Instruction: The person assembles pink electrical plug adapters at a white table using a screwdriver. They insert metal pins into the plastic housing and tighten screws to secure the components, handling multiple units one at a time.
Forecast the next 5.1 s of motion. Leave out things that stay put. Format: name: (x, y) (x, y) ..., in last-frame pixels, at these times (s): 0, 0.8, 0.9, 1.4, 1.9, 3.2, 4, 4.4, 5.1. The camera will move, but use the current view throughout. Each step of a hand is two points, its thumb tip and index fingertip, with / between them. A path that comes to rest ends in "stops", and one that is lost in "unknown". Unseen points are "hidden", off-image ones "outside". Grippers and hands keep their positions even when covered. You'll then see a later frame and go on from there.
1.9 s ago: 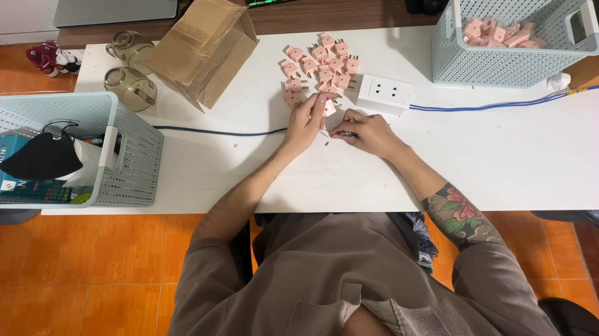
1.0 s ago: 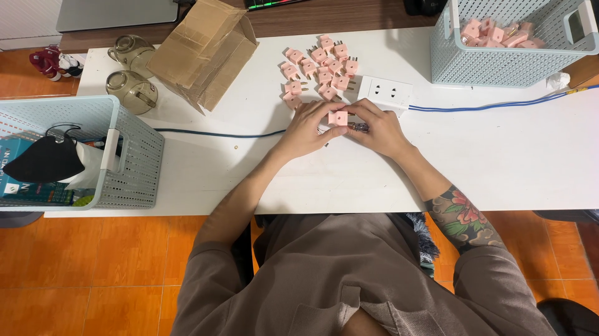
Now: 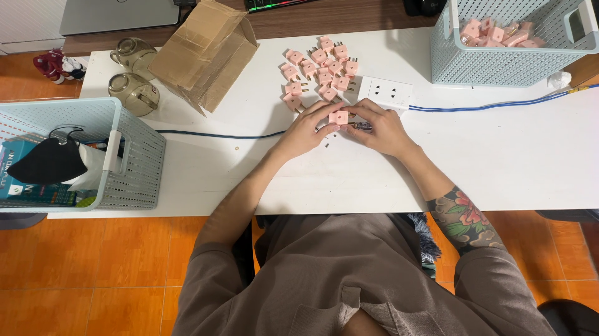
pink plug body with metal pins: (339, 118) (337, 117) (337, 118) (337, 117) (339, 119) (329, 104) stops
pink plug cover: (339, 117) (341, 112) (342, 112) (342, 111) (347, 104) (347, 116) stops
clear-handled screwdriver: (359, 126) (363, 122) (363, 121) (365, 120) (371, 113) (365, 117) stops
left hand: (338, 127)/(344, 102) (341, 128)/(340, 98) (342, 127)/(341, 99) (341, 126)/(341, 103) (343, 128)/(341, 106) (336, 112)/(330, 93) stops
right hand: (344, 127)/(344, 111) (345, 120)/(346, 108) (346, 118)/(345, 109) (346, 116)/(345, 110) (355, 103)/(354, 108) (357, 118)/(357, 113) (357, 119)/(358, 112) (354, 117)/(357, 109) (351, 116)/(352, 111)

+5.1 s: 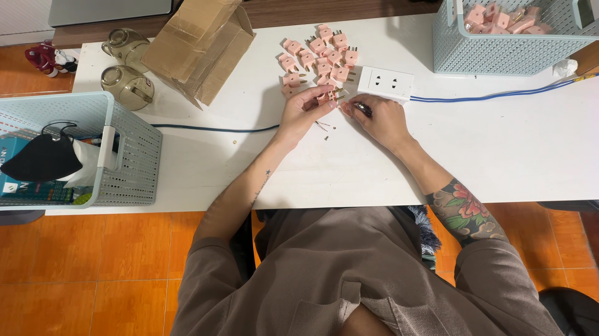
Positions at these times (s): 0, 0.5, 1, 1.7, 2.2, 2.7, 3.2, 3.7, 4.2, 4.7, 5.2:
pink plug body with metal pins: (328, 96) (328, 96) (329, 95) (328, 95) (321, 91) (321, 91) (320, 90) (318, 91) (306, 89) (277, 73) (287, 79)
clear-handled screwdriver: (361, 108) (360, 109) (361, 109) (362, 108) (355, 118) (349, 127) (350, 147) (354, 136) (315, 122) (290, 126) (287, 123)
left hand: (335, 106)/(330, 89) (336, 105)/(330, 88) (335, 105)/(330, 88) (335, 103)/(329, 85) (327, 97)/(324, 83) (325, 97)/(325, 83) (324, 98)/(325, 82) (327, 98)/(322, 81) (314, 97)/(309, 79) (287, 81)/(276, 62) (298, 87)/(288, 67)
right hand: (351, 108)/(352, 102) (349, 108)/(351, 104) (350, 107)/(351, 105) (349, 107)/(351, 103) (350, 120)/(343, 116) (339, 126)/(334, 124) (339, 143)/(325, 141) (345, 134)/(331, 129) (305, 126)/(306, 119) (281, 130)/(284, 125) (280, 135)/(284, 129)

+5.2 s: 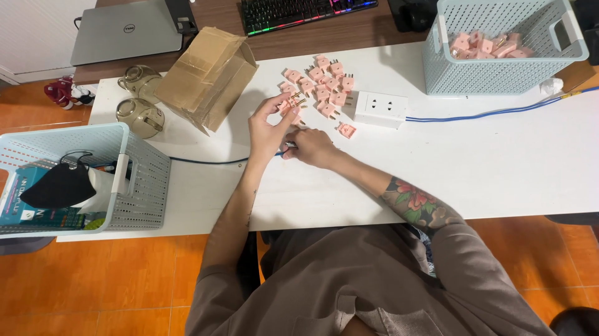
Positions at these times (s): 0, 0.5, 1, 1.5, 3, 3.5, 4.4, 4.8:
pink plug body with metal pins: (289, 104) (318, 125) (331, 148) stops
clear-handled screwdriver: (290, 145) (370, 103) (360, 110) (355, 115) (353, 119) stops
left hand: (300, 111)/(290, 93) (327, 133)/(326, 116) (338, 157)/(339, 142) (339, 155)/(334, 142) (342, 159)/(338, 143) (342, 154)/(336, 141) stops
right hand: (284, 156)/(288, 150) (360, 108)/(359, 95) (360, 109)/(359, 91) (351, 120)/(355, 106) (349, 122)/(354, 107) stops

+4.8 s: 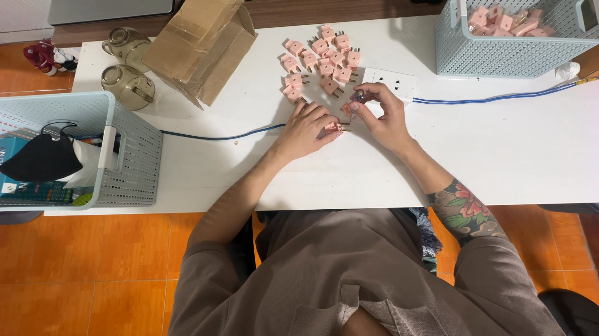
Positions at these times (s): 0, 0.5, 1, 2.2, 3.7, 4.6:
clear-handled screwdriver: (357, 101) (356, 101) (358, 99) (358, 99) (354, 106) (350, 114)
right hand: (354, 103)/(358, 88) (354, 103)/(357, 88) (361, 95)/(363, 81) (358, 96)/(360, 85) (354, 104)/(355, 91) (353, 108)/(350, 98)

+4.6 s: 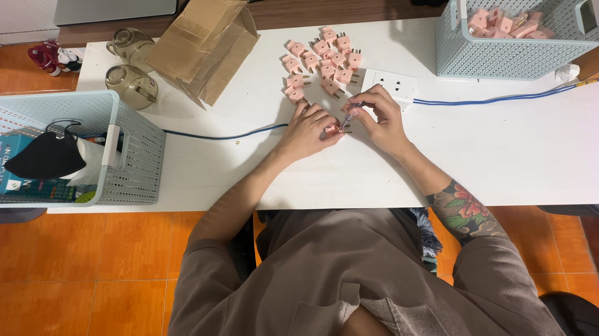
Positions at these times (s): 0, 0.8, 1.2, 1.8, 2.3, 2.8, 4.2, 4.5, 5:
clear-handled screwdriver: (351, 114) (348, 115) (349, 112) (350, 111) (351, 113) (351, 111) (359, 104) (354, 110) (350, 115)
right hand: (354, 108)/(351, 99) (347, 113)/(343, 102) (347, 112)/(344, 96) (347, 112)/(345, 93) (349, 112)/(349, 96) (349, 111)/(349, 99) (360, 104)/(365, 89) (352, 111)/(355, 96) (348, 114)/(346, 103)

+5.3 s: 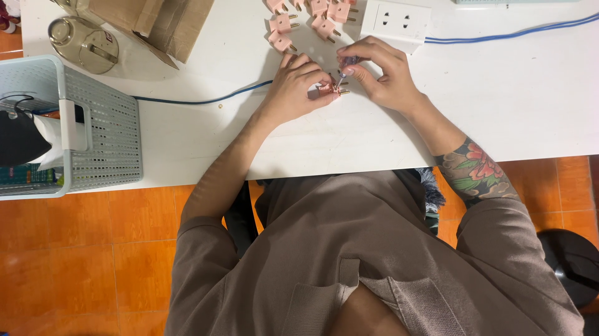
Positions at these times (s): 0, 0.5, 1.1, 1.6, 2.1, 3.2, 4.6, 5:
clear-handled screwdriver: (347, 67) (343, 75) (343, 71) (340, 73) (339, 78) (340, 73) (363, 43) (352, 50)
left hand: (340, 95)/(328, 88) (338, 95)/(325, 91) (339, 98)/(327, 86) (339, 96)/(327, 86) (339, 95)/(330, 86) (339, 99)/(327, 87) (320, 80)/(314, 70) (335, 98)/(330, 81)
right hand: (344, 67)/(340, 54) (342, 73)/(336, 63) (347, 67)/(337, 55) (345, 69)/(329, 60) (336, 78)/(330, 68) (343, 72)/(329, 57) (372, 36)/(371, 10) (353, 49)/(353, 24)

